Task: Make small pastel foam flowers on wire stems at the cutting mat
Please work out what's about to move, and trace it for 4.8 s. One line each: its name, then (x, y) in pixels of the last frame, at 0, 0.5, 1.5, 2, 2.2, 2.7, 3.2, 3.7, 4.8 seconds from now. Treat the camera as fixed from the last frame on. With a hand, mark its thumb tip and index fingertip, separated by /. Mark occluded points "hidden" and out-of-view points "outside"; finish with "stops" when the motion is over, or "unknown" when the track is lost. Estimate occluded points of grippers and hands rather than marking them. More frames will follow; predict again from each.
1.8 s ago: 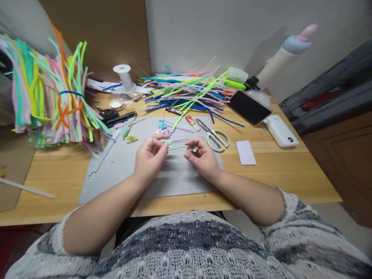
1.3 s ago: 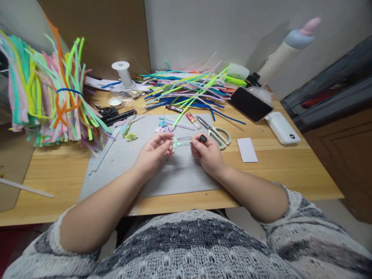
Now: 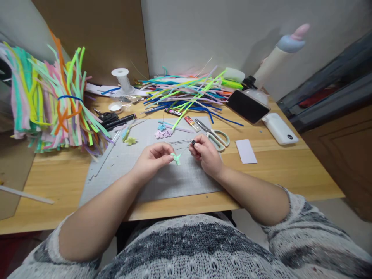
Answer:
red and black lighter: (194, 143) (192, 144) (189, 149) (187, 152) (186, 154) (185, 158) (192, 162) (198, 163) (192, 153)
mint green flower on wire: (176, 159) (175, 157) (176, 158) (178, 159) (178, 160) (178, 159) (178, 156) (184, 155) (179, 153)
right hand: (193, 144)/(195, 145) (192, 145)/(193, 146) (189, 150)/(191, 151) (186, 154)/(188, 155) (186, 156)/(187, 156) (185, 158)/(186, 158) (181, 163)/(182, 160) (186, 160)/(187, 160) (184, 154)/(188, 154)

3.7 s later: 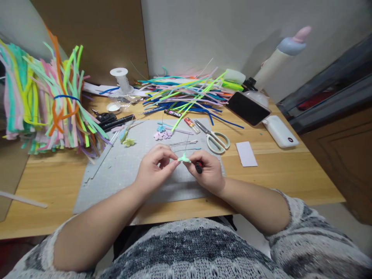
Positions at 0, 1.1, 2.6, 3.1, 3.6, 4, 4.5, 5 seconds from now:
red and black lighter: (198, 167) (191, 157) (188, 162) (189, 165) (190, 158) (190, 156) (193, 155) (191, 153)
mint green flower on wire: (184, 159) (179, 157) (181, 166) (180, 167) (162, 146) (157, 138) (153, 130) (153, 130)
left hand: (178, 161)/(177, 161) (171, 158)/(173, 157) (182, 169)/(182, 168) (182, 171)/(181, 172) (165, 150)/(163, 151) (147, 131)/(147, 135) (123, 122)/(124, 118) (122, 134)/(124, 131)
right hand: (185, 164)/(187, 164) (183, 158)/(188, 157) (183, 167)/(186, 162) (185, 170)/(187, 164) (190, 162)/(190, 157) (189, 160)/(190, 156) (195, 157)/(191, 153) (192, 155)/(190, 153)

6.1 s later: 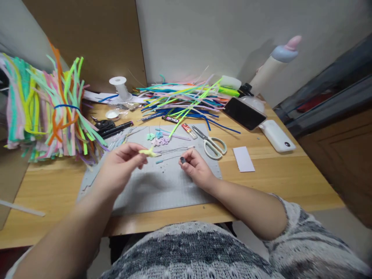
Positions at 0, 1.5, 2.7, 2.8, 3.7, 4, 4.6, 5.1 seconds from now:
red and black lighter: (183, 160) (184, 163) (184, 171) (184, 171) (184, 168) (183, 168) (185, 168) (183, 173)
yellow flower on wire: (148, 153) (174, 175) (173, 175) (173, 175) (171, 171) (171, 171) (173, 175) (174, 178)
left hand: (149, 154)/(146, 152) (172, 176)/(169, 175) (171, 176)/(168, 175) (171, 176)/(168, 175) (163, 176)/(170, 175) (164, 176)/(170, 175) (165, 175)/(168, 175) (172, 180)/(173, 177)
right hand: (182, 164)/(184, 161) (183, 166)/(185, 163) (178, 176)/(182, 171) (178, 177)/(182, 172) (175, 172)/(181, 169) (176, 172)/(180, 170) (177, 172)/(183, 168) (177, 180)/(182, 172)

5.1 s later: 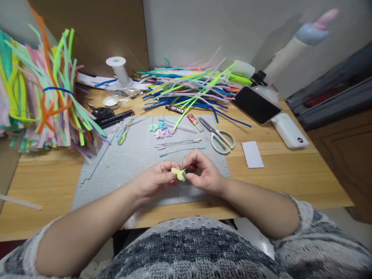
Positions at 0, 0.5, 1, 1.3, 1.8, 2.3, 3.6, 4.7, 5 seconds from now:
red and black lighter: (190, 169) (189, 170) (189, 170) (190, 163) (191, 153) (189, 155) (188, 152) (206, 131) (203, 135)
yellow flower on wire: (179, 174) (178, 174) (178, 174) (169, 164) (147, 132) stops
bunch of pastel leaves on wires: (122, 135) (122, 135) (122, 135) (122, 135) hidden hidden hidden hidden (184, 174)
left hand: (179, 176)/(178, 173) (178, 177)/(179, 174) (179, 177)/(179, 174) (169, 165)/(168, 164) (141, 137)/(143, 135) (147, 138)/(147, 139) (124, 126)/(123, 127) (162, 166)/(162, 168) (183, 174)/(180, 169)
right hand: (183, 176)/(188, 168) (184, 178)/(188, 169) (184, 177)/(187, 169) (186, 167)/(189, 162) (187, 158)/(191, 155) (186, 158)/(190, 156) (186, 157)/(189, 153) (196, 135)/(198, 133) (198, 138)/(196, 137)

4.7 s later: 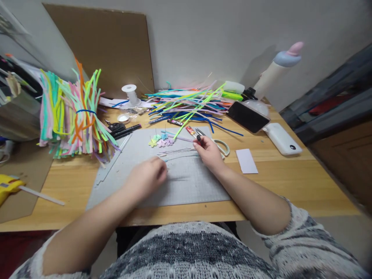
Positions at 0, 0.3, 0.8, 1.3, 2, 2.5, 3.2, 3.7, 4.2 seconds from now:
red and black lighter: (201, 140) (199, 144) (194, 154) (194, 149) (191, 133) (168, 120) (155, 121) stops
bunch of pastel leaves on wires: hidden (182, 178) (172, 182) stops
bunch of bud-tipped wire stems: (176, 154) (176, 154) (177, 154) (166, 152) stops
clear plastic bag: (137, 111) (137, 111) (137, 111) (137, 111) (137, 111) (137, 111) (137, 111) (137, 108) (132, 98)
left hand: (163, 170)/(163, 173) (181, 179)/(179, 174) (167, 157)/(167, 157) (153, 154)/(151, 155) (150, 148)/(152, 149) (162, 158)/(166, 158) (127, 118)/(133, 107) (133, 122)/(138, 111) (136, 112)/(136, 110)
right hand: (192, 144)/(194, 142) (194, 146)/(193, 146) (194, 155)/(188, 152) (193, 151)/(186, 148) (189, 136)/(189, 135) (171, 124)/(167, 123) (162, 126)/(159, 125) stops

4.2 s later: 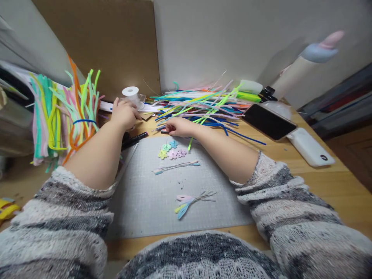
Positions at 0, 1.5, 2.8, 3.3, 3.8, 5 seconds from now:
black stick-shaped tool: hidden (143, 107) (218, 161) stops
left hand: (142, 118)/(141, 115) (140, 105)/(134, 102) (132, 119)/(129, 117) (147, 129)/(149, 128) (147, 130)/(151, 128) (152, 127)/(153, 127)
right hand: (172, 134)/(168, 133) (194, 138)/(190, 129) (213, 164)/(208, 163) stops

